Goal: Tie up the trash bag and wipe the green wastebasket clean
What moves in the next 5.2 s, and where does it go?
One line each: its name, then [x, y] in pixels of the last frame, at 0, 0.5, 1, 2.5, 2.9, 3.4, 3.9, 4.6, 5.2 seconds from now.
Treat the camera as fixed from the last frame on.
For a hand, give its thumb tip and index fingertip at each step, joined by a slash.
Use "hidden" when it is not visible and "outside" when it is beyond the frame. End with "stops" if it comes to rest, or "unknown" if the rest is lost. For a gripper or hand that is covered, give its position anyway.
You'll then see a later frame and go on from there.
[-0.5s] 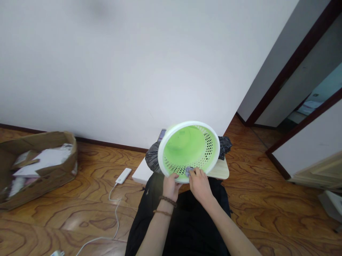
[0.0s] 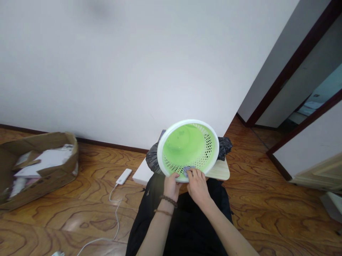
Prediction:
left hand: [181, 175]/[178, 167] [173, 168]/[169, 164] [174, 171]/[172, 167] [175, 171]/[172, 167] [175, 171]/[172, 167] [175, 171]/[171, 167] [178, 171]/[175, 167] [175, 170]/[174, 167] [169, 168]/[169, 168]
right hand: [191, 181]/[187, 172] [192, 176]/[187, 168] [189, 181]/[186, 173] [198, 175]/[194, 174] [197, 174]/[193, 174] [198, 175]/[193, 173] [191, 180]/[186, 175] [188, 182]/[185, 175] [196, 175]/[191, 171]

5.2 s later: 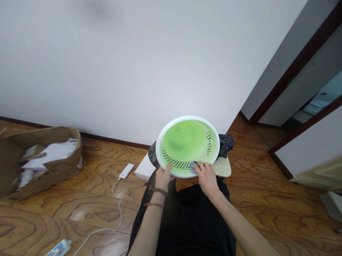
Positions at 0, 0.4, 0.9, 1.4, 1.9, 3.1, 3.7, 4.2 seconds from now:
green plastic wastebasket with white rim: [188, 146] [190, 146] [192, 146] [192, 147] [192, 147] [192, 146] [187, 147] [194, 149]
left hand: [172, 164]/[172, 163] [179, 166]/[178, 164] [180, 167]/[180, 165] [181, 167]/[180, 165] [181, 167]/[180, 165] [181, 166]/[180, 164] [169, 163]/[167, 162] [183, 170]/[181, 166]
right hand: [199, 171]/[194, 167] [188, 176]/[187, 171] [189, 175]/[187, 170] [193, 172]/[193, 169] [191, 173]/[190, 172] [195, 177]/[191, 171] [199, 173]/[194, 170] [192, 180]/[189, 170]

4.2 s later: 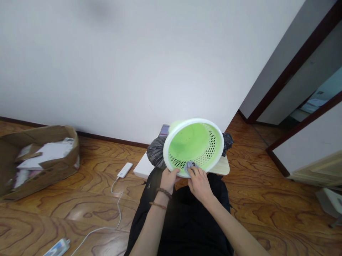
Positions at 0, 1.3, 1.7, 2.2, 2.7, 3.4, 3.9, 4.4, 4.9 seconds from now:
small blue-gray cleaning cloth: [189, 166] [196, 162] [191, 163] [189, 165] [191, 165] [192, 164] [195, 163] [198, 161] [195, 163]
right hand: [191, 179]/[188, 169] [197, 169]/[195, 165] [194, 171]/[192, 167] [190, 178]/[188, 168] [195, 174]/[191, 168] [195, 175]/[192, 166] [196, 170]/[194, 166] [199, 168]/[197, 164] [198, 170]/[194, 165]

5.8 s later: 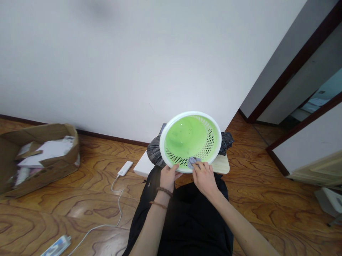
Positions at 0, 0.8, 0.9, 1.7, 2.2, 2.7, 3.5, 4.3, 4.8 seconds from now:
right hand: [195, 170]/[192, 164] [195, 171]/[191, 166] [195, 171]/[191, 165] [195, 172]/[191, 166] [195, 172]/[191, 166] [195, 172]/[191, 166] [192, 173]/[189, 169] [189, 175]/[188, 168] [199, 169]/[196, 166]

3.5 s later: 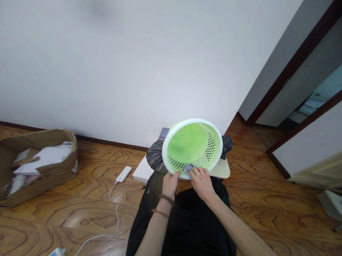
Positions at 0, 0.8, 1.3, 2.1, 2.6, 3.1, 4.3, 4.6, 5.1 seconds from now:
small blue-gray cleaning cloth: [189, 169] [189, 169] [197, 168] [197, 162] [196, 163] [192, 166] stops
left hand: [182, 170]/[180, 168] [178, 170]/[177, 167] [180, 171]/[179, 169] [176, 168]/[174, 165] [177, 169]/[173, 165] [178, 169]/[175, 165] [180, 169]/[178, 166] [170, 164]/[167, 162] [180, 168]/[176, 164]
right hand: [193, 178]/[189, 174] [190, 180]/[188, 173] [200, 174]/[197, 171] [198, 169]/[196, 166] [200, 170]/[197, 166] [195, 172]/[192, 169] [193, 177]/[190, 170] [196, 176]/[191, 169] [195, 181]/[192, 169]

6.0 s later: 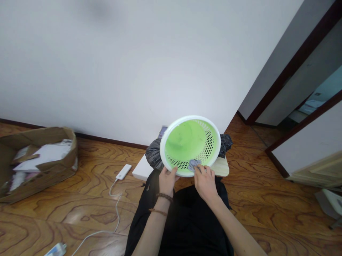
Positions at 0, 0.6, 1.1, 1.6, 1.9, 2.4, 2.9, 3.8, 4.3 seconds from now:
left hand: [178, 167]/[174, 163] [175, 166]/[171, 162] [180, 168]/[177, 163] [170, 165]/[168, 162] [178, 168]/[176, 165] [179, 168]/[178, 166] [180, 169]/[180, 167] [181, 167]/[175, 167] [183, 169]/[178, 167]
right hand: [198, 174]/[194, 167] [198, 173]/[192, 167] [194, 177]/[192, 167] [198, 173]/[195, 166] [194, 176]/[194, 166] [198, 170]/[196, 167] [196, 176]/[193, 169] [201, 170]/[200, 172] [194, 178]/[191, 173]

